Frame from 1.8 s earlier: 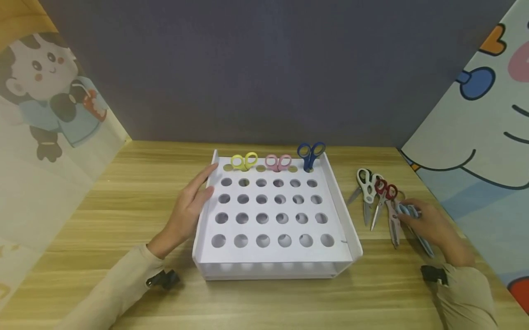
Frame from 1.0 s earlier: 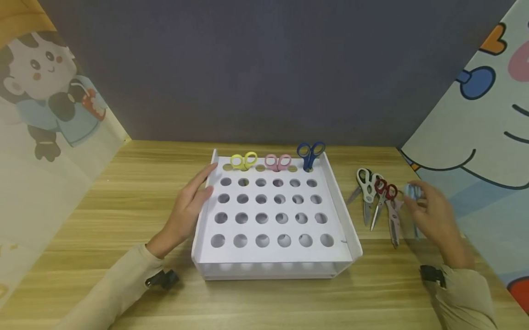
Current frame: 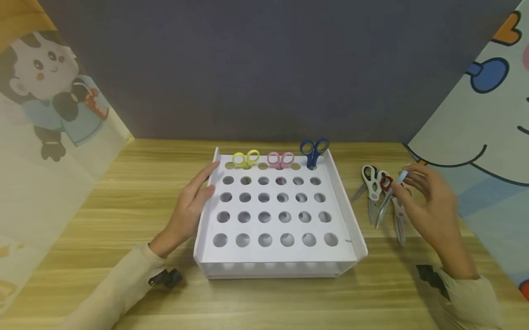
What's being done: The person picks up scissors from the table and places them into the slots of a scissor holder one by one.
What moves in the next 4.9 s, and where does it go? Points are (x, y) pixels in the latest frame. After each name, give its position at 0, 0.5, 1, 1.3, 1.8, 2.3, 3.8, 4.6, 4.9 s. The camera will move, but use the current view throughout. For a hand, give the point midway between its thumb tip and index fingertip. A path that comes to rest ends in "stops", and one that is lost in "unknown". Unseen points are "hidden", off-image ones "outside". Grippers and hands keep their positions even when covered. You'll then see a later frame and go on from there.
light blue scissors: (398, 182) (388, 172) (370, 157) (353, 160) (329, 179) (326, 190) stops
right hand: (404, 178) (395, 169) (377, 154) (358, 157) (331, 177) (327, 194) (376, 162) (395, 170) (392, 178)

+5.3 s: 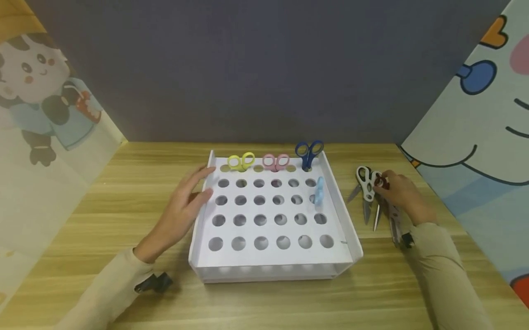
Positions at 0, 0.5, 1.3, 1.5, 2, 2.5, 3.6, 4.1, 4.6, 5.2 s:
red-handled scissors: (381, 192) (381, 192) (381, 182) (380, 179) (379, 172) (377, 165) (387, 147) (385, 145) (321, 158) (288, 172)
left hand: (213, 179) (228, 198) (225, 196) (225, 197) (225, 198) (225, 201) stops
right hand: (384, 181) (384, 182) (382, 169) (382, 165) (384, 158) (382, 154) (408, 133) (410, 139) (342, 154) (293, 166)

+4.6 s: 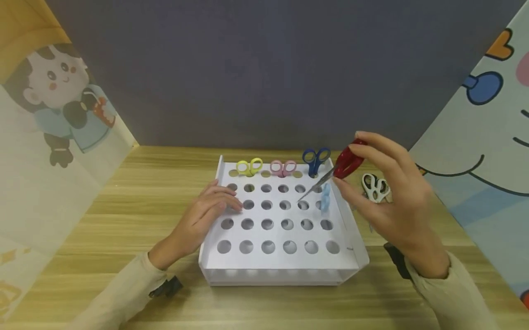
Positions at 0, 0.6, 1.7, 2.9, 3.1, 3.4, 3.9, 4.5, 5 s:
red-handled scissors: (335, 171) (299, 180) (285, 193) stops
large white scissors: (376, 191) (376, 191) (376, 191) (376, 191) (376, 191) (376, 191) (372, 197) (374, 198) (380, 206)
right hand: (350, 163) (301, 173) (292, 193) (357, 166) (366, 165) (374, 167) (375, 182) (374, 187) (373, 194)

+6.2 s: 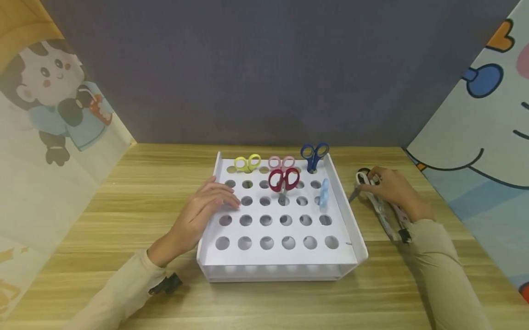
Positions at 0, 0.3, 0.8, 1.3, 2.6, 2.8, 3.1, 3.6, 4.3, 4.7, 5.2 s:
large white scissors: (374, 198) (374, 196) (370, 192) (370, 186) (393, 147) (386, 148) (367, 144) (311, 144) (257, 161) (249, 176) (249, 177)
right hand: (368, 184) (368, 180) (365, 172) (366, 166) (411, 136) (406, 137) (391, 136) (331, 133) (256, 164) (248, 181) (247, 177)

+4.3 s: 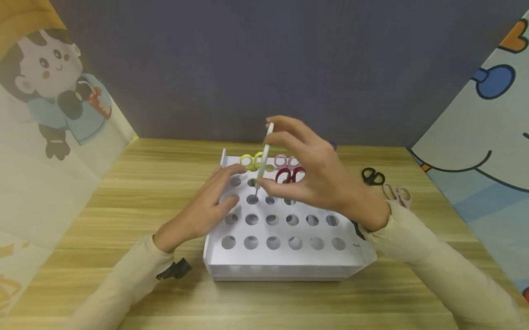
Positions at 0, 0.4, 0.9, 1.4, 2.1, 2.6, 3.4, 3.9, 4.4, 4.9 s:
large white scissors: (264, 160) (255, 175) stops
large pale pink scissors: (400, 198) (400, 198) (400, 198) (400, 198) (400, 198) (400, 198) (400, 198) (400, 198) (400, 198) (427, 210)
right hand: (264, 164) (254, 180) (253, 177) (248, 181) (284, 170) (322, 162) (371, 159) (390, 170) (403, 185) (398, 191)

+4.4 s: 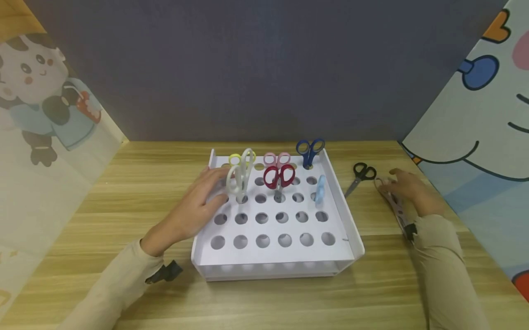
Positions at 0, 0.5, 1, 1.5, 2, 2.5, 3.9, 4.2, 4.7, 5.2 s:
large pale pink scissors: (395, 204) (398, 204) (403, 203) (406, 199) (408, 196) (406, 187) hidden (446, 161) (443, 153) (395, 184)
right hand: (393, 179) (388, 185) (392, 183) (391, 171) (391, 166) (393, 161) (396, 155) (412, 143) (449, 135) (399, 172)

